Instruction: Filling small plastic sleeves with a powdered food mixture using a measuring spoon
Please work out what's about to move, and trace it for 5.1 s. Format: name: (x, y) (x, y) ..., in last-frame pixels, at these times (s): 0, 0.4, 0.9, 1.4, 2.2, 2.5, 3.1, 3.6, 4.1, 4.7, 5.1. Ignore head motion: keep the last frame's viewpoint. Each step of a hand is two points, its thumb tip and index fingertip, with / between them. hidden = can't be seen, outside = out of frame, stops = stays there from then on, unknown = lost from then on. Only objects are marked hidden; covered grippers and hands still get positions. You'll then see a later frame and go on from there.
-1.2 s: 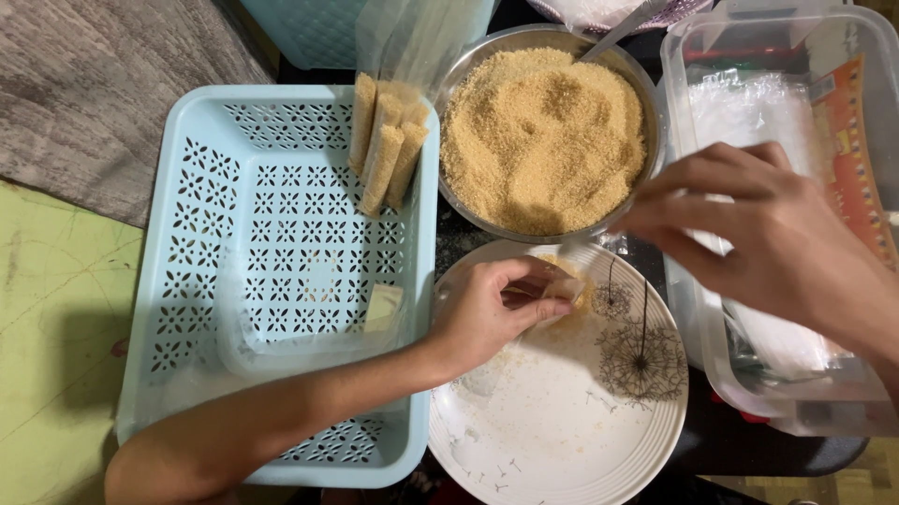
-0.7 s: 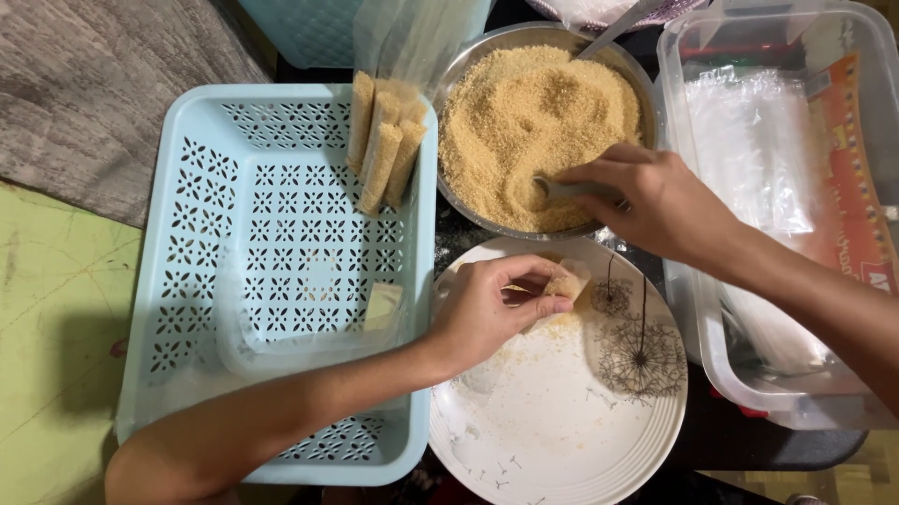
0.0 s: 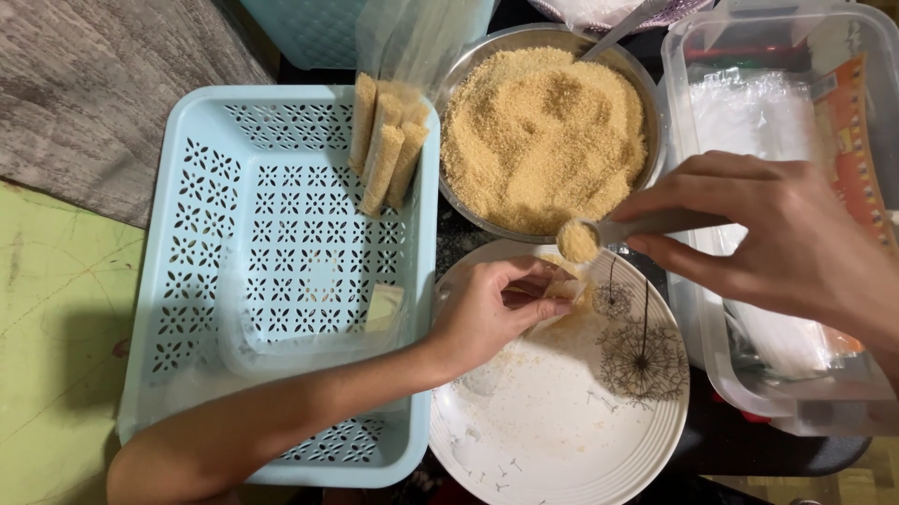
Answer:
gray measuring spoon: (641, 227) (637, 241) (628, 242) (604, 164) (638, 214) (635, 239) (622, 238) (570, 185) (626, 201) (632, 238) (619, 242)
right hand: (632, 246)/(611, 217) (638, 248)/(619, 233) (633, 245)/(621, 234) (620, 168)/(597, 149) (633, 230)/(616, 199) (635, 248)/(623, 226) (636, 244)/(623, 237) (585, 195)/(566, 181) (622, 215)/(609, 187) (634, 244)/(627, 225) (649, 238)/(622, 231)

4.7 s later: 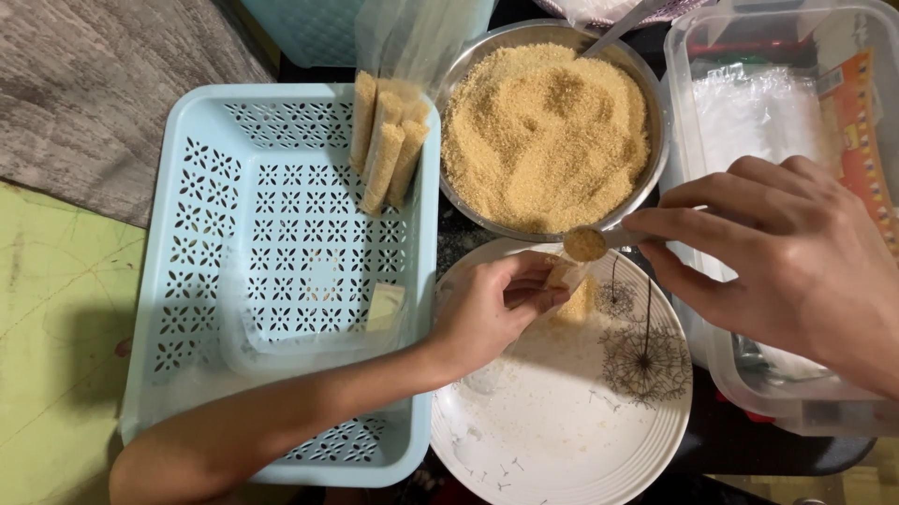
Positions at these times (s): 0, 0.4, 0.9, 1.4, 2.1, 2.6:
gray measuring spoon: (635, 237) (622, 241) (604, 176) (601, 155) stops
small clear plastic sleeve with powder: (560, 282) (559, 281) (552, 284) (561, 299) (604, 270) (583, 270)
left hand: (563, 304)/(571, 268) (562, 303)/(568, 271) (560, 295)/(570, 267) (562, 295)/(583, 276) (587, 348)/(593, 314) (581, 324)/(583, 297)
right hand: (637, 242)/(631, 223) (653, 236)/(626, 229) (635, 177)/(606, 165) (588, 276)/(581, 262) (655, 216)/(670, 211) (646, 228)/(646, 186)

